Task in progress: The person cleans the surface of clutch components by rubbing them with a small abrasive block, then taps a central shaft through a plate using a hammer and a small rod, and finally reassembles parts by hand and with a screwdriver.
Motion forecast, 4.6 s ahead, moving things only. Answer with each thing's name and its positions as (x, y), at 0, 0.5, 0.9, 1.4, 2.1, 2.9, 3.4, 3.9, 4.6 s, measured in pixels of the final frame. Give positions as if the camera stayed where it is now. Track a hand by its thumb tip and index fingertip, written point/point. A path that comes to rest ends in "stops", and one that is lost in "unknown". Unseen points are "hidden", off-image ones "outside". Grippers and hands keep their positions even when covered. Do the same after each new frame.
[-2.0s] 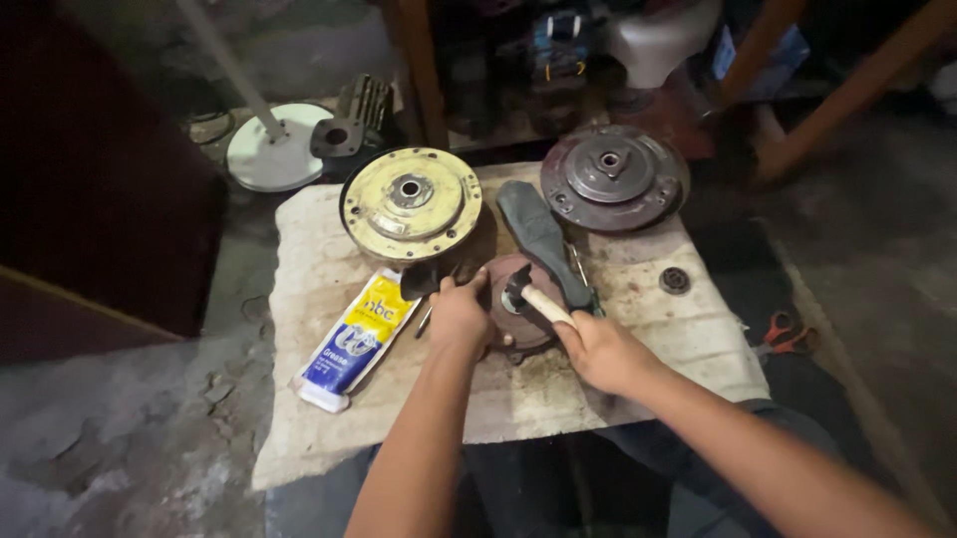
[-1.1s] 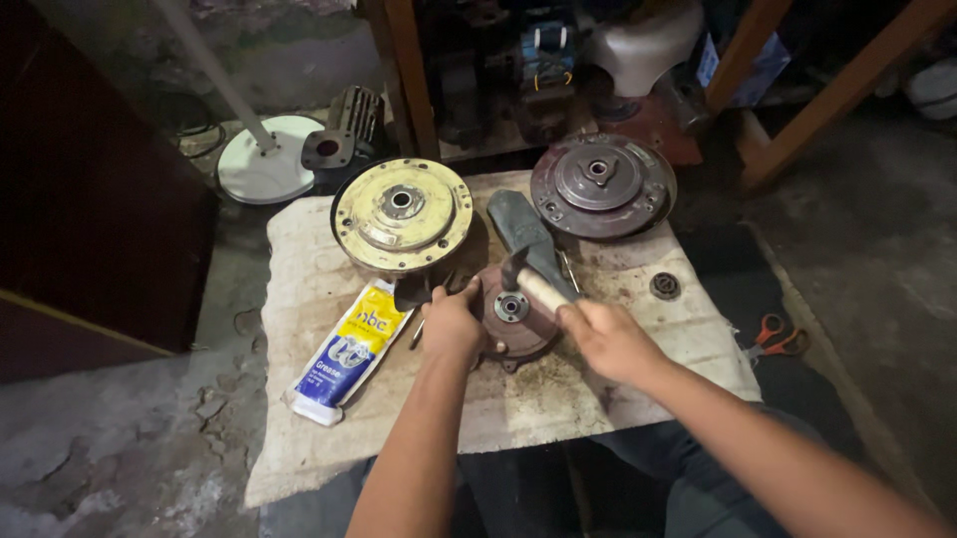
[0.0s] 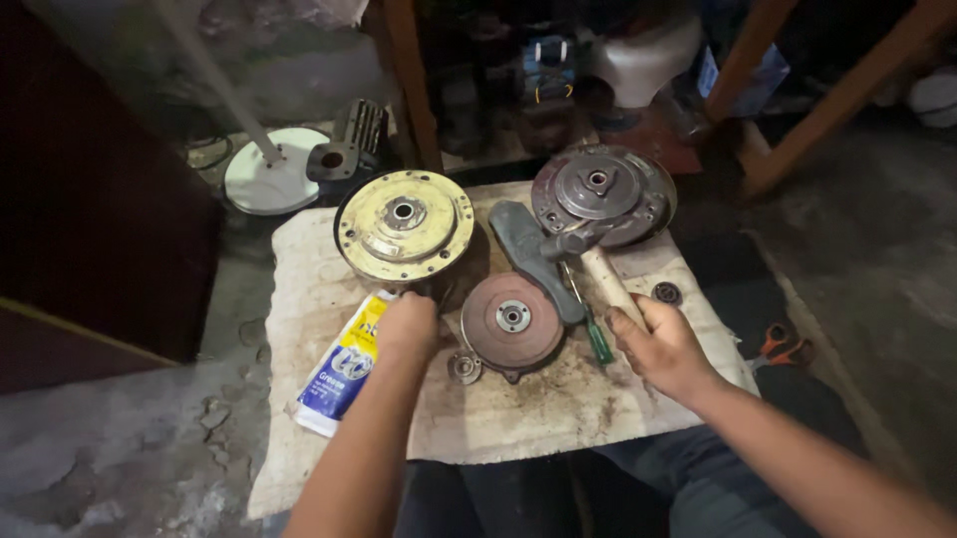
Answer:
wooden-handled hammer: (604, 278) (605, 299) (600, 279) (559, 255) (556, 240) (539, 290) (554, 263) (626, 293) (598, 300)
thin metal rod: (427, 321) (439, 301) (498, 272) (509, 279) (504, 283) (500, 286) (498, 288) (442, 294) (432, 342)
left hand: (423, 321)/(425, 320) (444, 335)/(424, 324) (507, 295)/(506, 288) (506, 302)/(508, 291) (502, 305)/(506, 297) (500, 317)/(504, 301) (501, 306)/(506, 298) (447, 327)/(447, 304) (507, 307)/(500, 286)
right hand: (615, 316)/(610, 324) (622, 333)/(611, 339) (617, 313)/(604, 324) (585, 287)/(586, 305) (581, 280)/(578, 299) (563, 309)/(583, 323) (583, 292)/(595, 317) (635, 311)/(658, 310) (623, 341)/(621, 332)

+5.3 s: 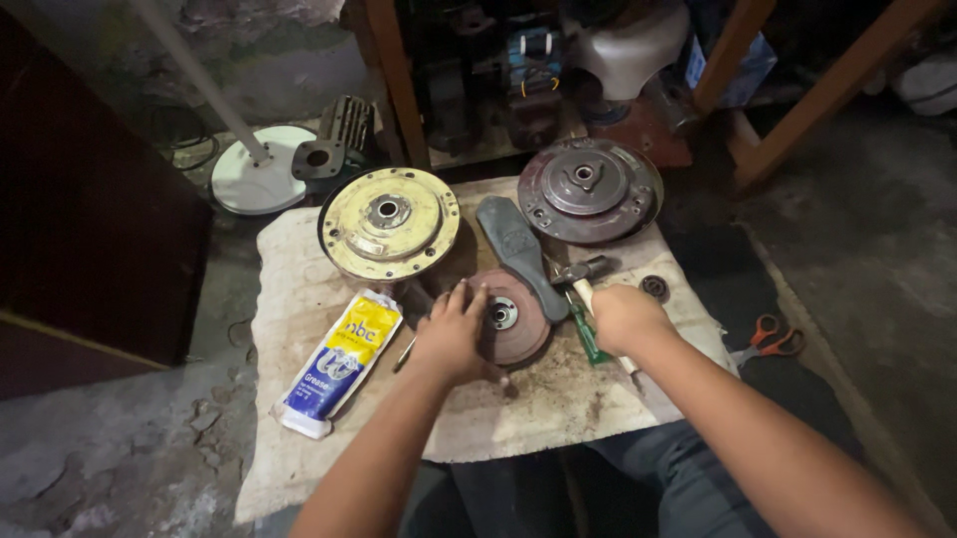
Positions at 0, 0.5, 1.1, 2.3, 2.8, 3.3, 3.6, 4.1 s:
wooden-handled hammer: (589, 299) (606, 304) (606, 314) hidden (602, 326) stops
small reddish-brown round plate: (502, 317) (507, 317) (500, 278) (501, 304) (496, 314) (489, 315) stops
small steel ball bearing: hidden hidden (507, 321) (543, 312) (536, 319) (539, 309) (506, 323) (505, 320)
left hand: (496, 388)/(481, 284) (516, 385)/(507, 296) (494, 300)/(503, 280) (514, 375)/(522, 321) (483, 356)/(488, 315) (474, 361)/(472, 299) (475, 365)/(489, 296) (502, 340)/(502, 297)
right hand: (610, 335)/(608, 324) (609, 334)/(607, 323) (613, 331)/(610, 323) (543, 324)/(542, 307) (535, 317)/(536, 304) (538, 310)/(539, 297) (509, 318)/(519, 307) (512, 317)/(529, 311)

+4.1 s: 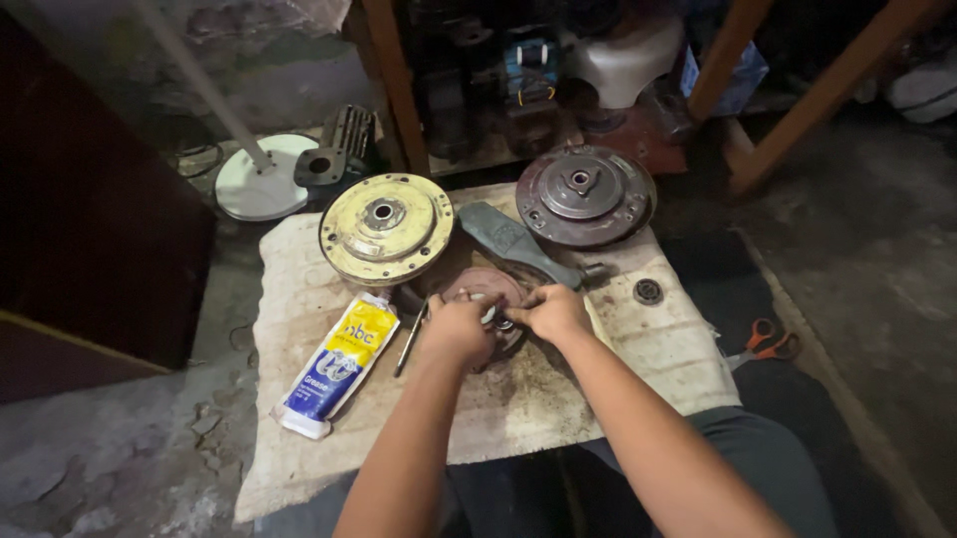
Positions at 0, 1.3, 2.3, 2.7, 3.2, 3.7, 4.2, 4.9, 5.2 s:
small steel ball bearing: (504, 321) hidden hidden (489, 315) (535, 307) (579, 299) (538, 325) (651, 288) (650, 289)
left hand: (501, 340)/(501, 298) (462, 249)/(458, 214) (462, 248)/(453, 216) (449, 246)/(442, 220) (493, 269)/(462, 241) (485, 365)/(468, 295) stops
right hand: (511, 318)/(528, 313) (490, 310)/(503, 287) (491, 309)/(491, 296) (486, 325)/(491, 311) (530, 310)/(534, 299) (582, 299)/(582, 288) (539, 344)/(531, 306) (644, 309)/(642, 279) (585, 297)/(591, 271)

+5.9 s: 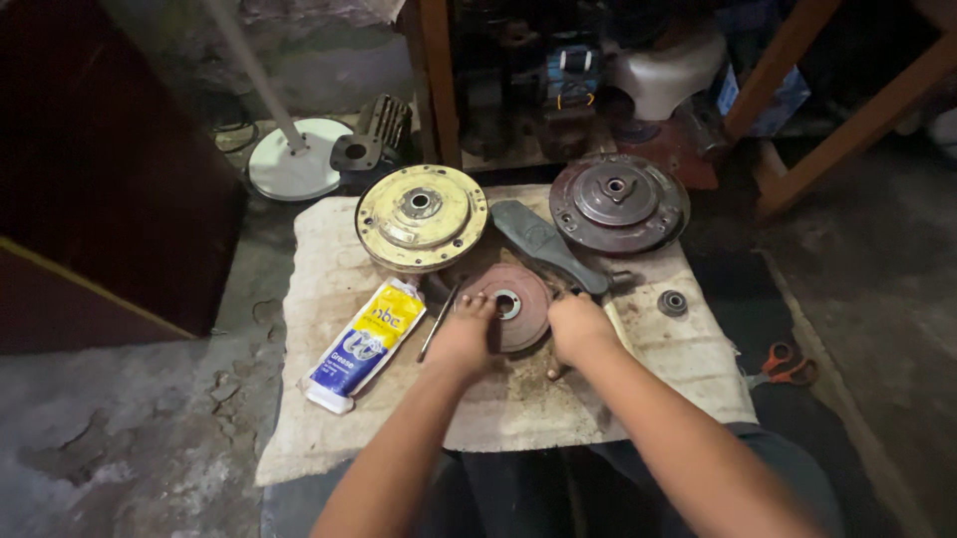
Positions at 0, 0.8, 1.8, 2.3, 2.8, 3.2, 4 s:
left hand: (505, 371)/(491, 299) (463, 333)/(445, 330) (497, 323)/(497, 272) (502, 322)/(497, 282) (504, 313)/(509, 297) (501, 325)/(503, 298) (500, 319)/(492, 293)
right hand: (559, 378)/(566, 326) (564, 348)/(563, 326) (563, 361)/(564, 323) (564, 345)/(562, 322) (563, 358)/(563, 327) (561, 374)/(567, 327) (563, 368)/(566, 327)

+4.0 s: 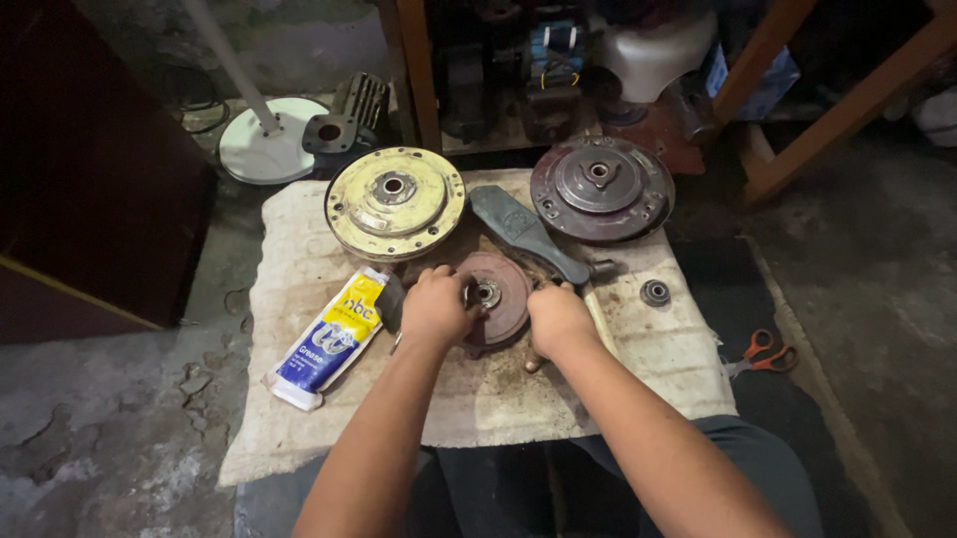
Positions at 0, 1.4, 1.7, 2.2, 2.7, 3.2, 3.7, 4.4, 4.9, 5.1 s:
small steel ball bearing: (656, 291) (656, 291) (656, 291) (656, 291) (656, 291) (656, 291) (656, 291) (659, 276) (625, 262) (625, 262)
left hand: (477, 311)/(469, 285) (482, 335)/(469, 268) (483, 334)/(470, 272) (483, 335)/(471, 273) (482, 336)/(472, 274) (483, 334)/(474, 274) (481, 336)/(474, 274) (483, 335)/(472, 267) stops
right hand: (542, 361)/(545, 319) (504, 291)/(504, 277) (502, 294)/(506, 277) (499, 295)/(505, 280) (497, 298)/(505, 280) (500, 299)/(505, 281) (508, 303)/(506, 284) (654, 293)/(650, 264) (642, 306)/(655, 269) (646, 304)/(652, 271)

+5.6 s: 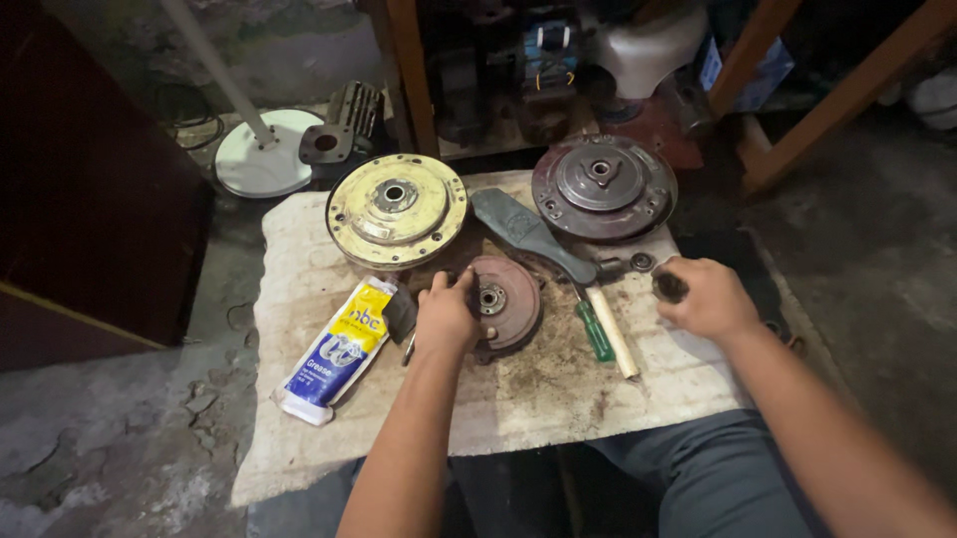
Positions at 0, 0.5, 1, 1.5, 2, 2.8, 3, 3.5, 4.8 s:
dark ball bearing: (670, 285) (653, 252) (671, 277) (677, 279) (638, 262) stops
left hand: (492, 340)/(470, 267) (490, 341)/(468, 265) (493, 339)/(460, 269) (489, 337)/(465, 271) (488, 338)/(477, 276) (488, 337)/(477, 276) (489, 338)/(479, 278) (488, 336)/(481, 276) (484, 308)/(481, 277)
right hand: (659, 304)/(660, 272) (640, 267)/(649, 242) (666, 294)/(662, 274) (669, 290)/(668, 280) (551, 271)/(549, 259) (508, 283)/(508, 273) stops

